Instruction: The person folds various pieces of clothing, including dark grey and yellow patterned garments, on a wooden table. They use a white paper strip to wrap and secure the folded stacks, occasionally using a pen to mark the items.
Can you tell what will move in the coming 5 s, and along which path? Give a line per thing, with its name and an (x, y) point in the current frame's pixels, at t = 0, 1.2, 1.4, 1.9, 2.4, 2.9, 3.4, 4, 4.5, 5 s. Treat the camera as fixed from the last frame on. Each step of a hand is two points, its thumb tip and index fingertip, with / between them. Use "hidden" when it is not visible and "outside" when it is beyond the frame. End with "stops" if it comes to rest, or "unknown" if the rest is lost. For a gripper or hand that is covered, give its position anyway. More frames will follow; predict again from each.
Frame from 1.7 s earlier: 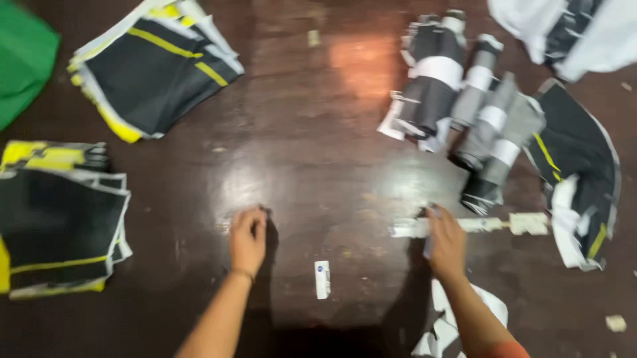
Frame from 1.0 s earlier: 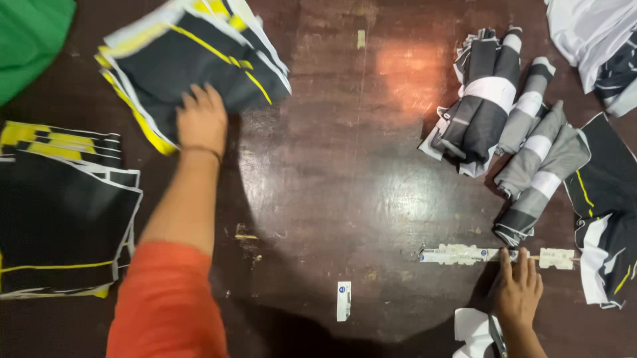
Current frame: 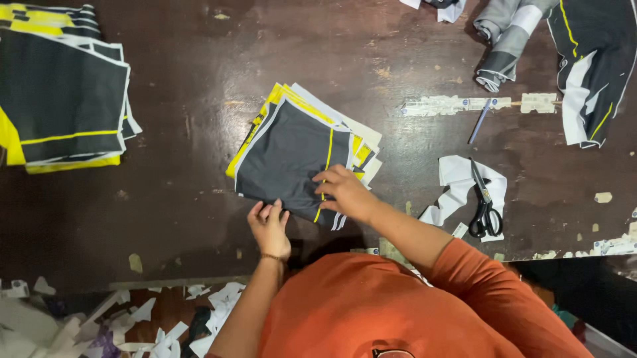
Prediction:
yellow patterned fabric stack: (304, 149) (288, 151) (292, 150) (280, 137) (301, 157) (309, 164) (299, 165) (305, 168) (304, 170) (305, 176)
dark grey fabric panel stack: (291, 161) (314, 140) (377, 114) (370, 63) (370, 63) (364, 50) (362, 81) stops
dark grey fabric panel stack: hidden (293, 188) (293, 188) (297, 186) (349, 159) (375, 38) (363, 78) stops
left hand: (280, 202)/(261, 204) (266, 195)/(243, 187) (259, 185)/(231, 176) (268, 198)/(260, 202) (254, 151)/(243, 137) (260, 192)/(245, 186) (260, 210)/(256, 201) (259, 207)/(257, 190) (252, 215)/(250, 191) (252, 209)/(252, 175)
right hand: (318, 208)/(318, 193) (337, 150)/(340, 132) (404, 103)/(410, 80) (319, 176)/(317, 143) (376, 128)/(384, 128) (365, 96)/(366, 72) (296, 191)/(283, 157) (303, 187)/(303, 167) (314, 201)/(310, 191) (301, 225)/(298, 216)

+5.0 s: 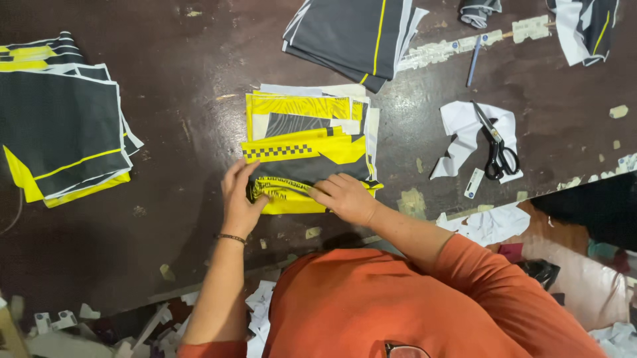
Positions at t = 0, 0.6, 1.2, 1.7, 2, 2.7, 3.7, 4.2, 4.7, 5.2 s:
yellow patterned fabric stack: (311, 151) (311, 156) (313, 156) (312, 159) (312, 158) (313, 160) (314, 160) (317, 150) (319, 139) (308, 116)
curved tapered white strip: (569, 32) (569, 32) (569, 32) (569, 32) (569, 32) (569, 32) (569, 32) (569, 32) (569, 32) (538, 27)
left hand: (266, 196)/(259, 162) (272, 184)/(259, 174) (267, 202)/(271, 190) (268, 223)/(267, 198) (267, 224)/(267, 197) (265, 226)/(275, 197) (298, 234)/(279, 190) (273, 206)/(277, 180) (326, 166)/(319, 140) (360, 154)/(347, 128)
right hand: (317, 199)/(312, 192) (311, 223)/(307, 219) (315, 228)/(316, 227) (318, 227)/(317, 227) (319, 218)/(320, 217) (308, 255)/(312, 254) (320, 240)/(320, 236) (332, 204)/(324, 184) (405, 152)/(405, 147) (550, 76)/(551, 61)

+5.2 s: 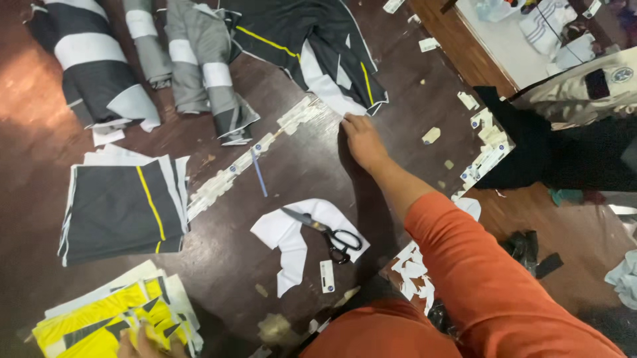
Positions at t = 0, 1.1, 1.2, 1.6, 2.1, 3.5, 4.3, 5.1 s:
yellow patterned fabric stack: (119, 320) (143, 312) (143, 312) (143, 312) (143, 312) (143, 312) (143, 312) (178, 307)
dark sleeve panel with yellow stripe: (348, 65) (375, 70) (383, 73) (399, 58) (392, 84) (323, 26) (186, 183) (77, 227)
dark sleeve panel with yellow stripe: (284, 35) (284, 35) (284, 35) (284, 35) (284, 35) (295, 104) (234, 165) hidden
curved tapered white strip: (326, 85) (358, 174) stops
left hand: (194, 320)/(162, 309) (327, 128)/(329, 109) (333, 133)/(335, 113) (392, 133)/(383, 123) (371, 106)/(356, 125) (311, 115)/(311, 94) (169, 194)/(154, 180) outside
right hand: (350, 131)/(342, 120) (404, 112)/(407, 112) (411, 116)/(418, 116) (407, 119)/(404, 126) (383, 109)/(380, 101) (380, 113)/(375, 107) (251, 158)/(240, 147) (163, 241)/(137, 232)

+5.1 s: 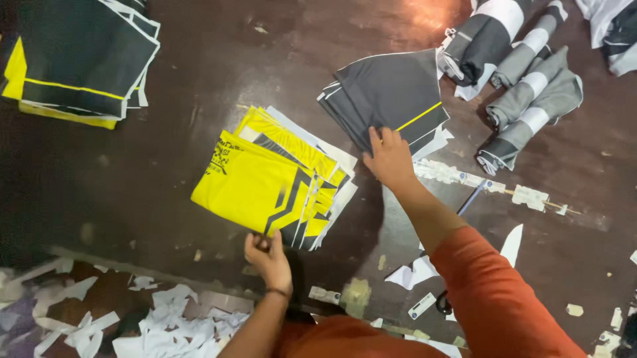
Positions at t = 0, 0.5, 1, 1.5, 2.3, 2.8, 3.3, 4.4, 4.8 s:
yellow patterned fabric stack: (274, 181) (281, 181) (293, 189) (309, 180) (315, 174) (317, 182) stops
dark grey fabric panel stack: (388, 104) (396, 163) (404, 169) (288, 183) (300, 182) (312, 189) stops
long white strip: (463, 262) (463, 262) (463, 262) (463, 262) (463, 262) (463, 262) (463, 262) (463, 282) (425, 310)
short bent white strip: (413, 272) (413, 272) (413, 272) (413, 272) (440, 277) (419, 340) (429, 310) outside outside
black scissors: (450, 289) (450, 289) (450, 289) (450, 289) (450, 289) (450, 289) (455, 266) (521, 313) (521, 313)
left hand: (278, 230)/(253, 234) (264, 204)/(233, 190) (274, 215)/(248, 199) (259, 232)/(243, 210) (267, 220)/(248, 192) (364, 332)/(379, 306) (367, 281)/(372, 266) (441, 282)/(440, 285) (308, 305)/(307, 297)
right hand: (371, 152)/(374, 129) (390, 186)/(388, 170) (397, 185)/(399, 159) (270, 239)/(270, 207) (382, 269)/(398, 264) (398, 319)/(395, 308) (451, 274)/(463, 275) (444, 300)/(450, 291) (528, 311)/(527, 309)

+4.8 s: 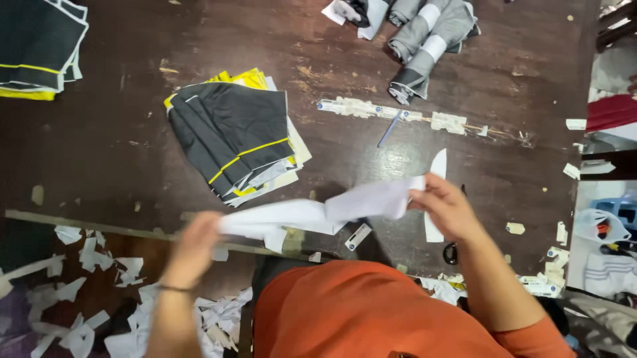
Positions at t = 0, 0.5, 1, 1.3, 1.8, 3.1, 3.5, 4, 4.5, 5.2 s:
yellow patterned fabric stack: (239, 134) (239, 134) (239, 134) (239, 134) (239, 134) (238, 136) (240, 143) (236, 129) (238, 125) (225, 116)
long white strip: (323, 211) (330, 172) (235, 133) (212, 118) (224, 126) (237, 131) (235, 136) (233, 76) (229, 98) (213, 112)
left hand: (216, 221)/(221, 218) (231, 252)/(240, 233) (100, 201)/(94, 200) (113, 171)/(115, 167) (162, 141)/(164, 150) (197, 141)/(207, 153) (220, 143)/(230, 146) (227, 121)/(236, 118) (225, 113)/(231, 125) (230, 110)/(232, 140)
right hand: (409, 191)/(408, 190) (434, 125)/(441, 117) (360, 83)/(365, 82) (345, 75)/(349, 75) (347, 77)/(351, 77) (282, 127)/(282, 129) (246, 140)/(250, 138) (239, 122)/(233, 115) (243, 116)/(253, 112) (238, 125)/(236, 105)

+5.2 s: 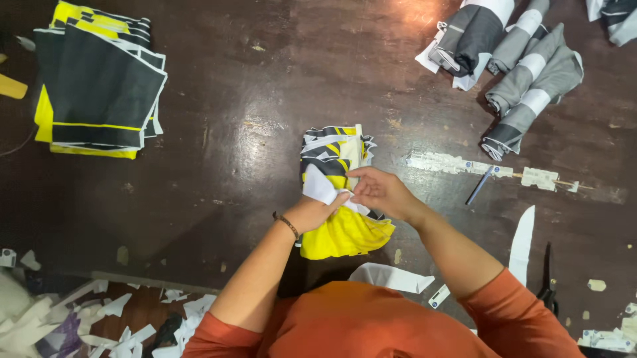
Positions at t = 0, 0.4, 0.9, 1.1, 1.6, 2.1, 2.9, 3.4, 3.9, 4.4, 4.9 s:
yellow patterned fabric stack: (340, 194) (337, 190) (337, 195) (340, 195) (338, 201) (342, 217) (358, 216) (354, 215) (355, 206) (351, 210) (358, 209)
long white strip: (333, 194) (344, 207) (332, 202) (333, 201) (321, 209) (348, 199) (333, 203) (340, 204) (338, 196) (347, 205) (361, 206)
left hand: (351, 193)/(341, 214) (353, 209)/(355, 205) (279, 219)/(280, 222) (271, 197)/(287, 197) (269, 188)/(279, 213) (351, 225)/(340, 210) (349, 221)/(348, 217) (342, 220)/(340, 211) (336, 208)/(332, 202) (338, 223)/(335, 221) (370, 197)/(345, 171)
right hand: (354, 204)/(350, 180) (343, 202)/(336, 176) (392, 197)/(393, 200) (387, 183)/(382, 191) (346, 214)/(352, 210) (346, 204)/(342, 207) (347, 214)/(344, 204) (348, 213)/(352, 203) (345, 212)/(346, 210) (362, 207)/(360, 204) (468, 189)/(480, 181)

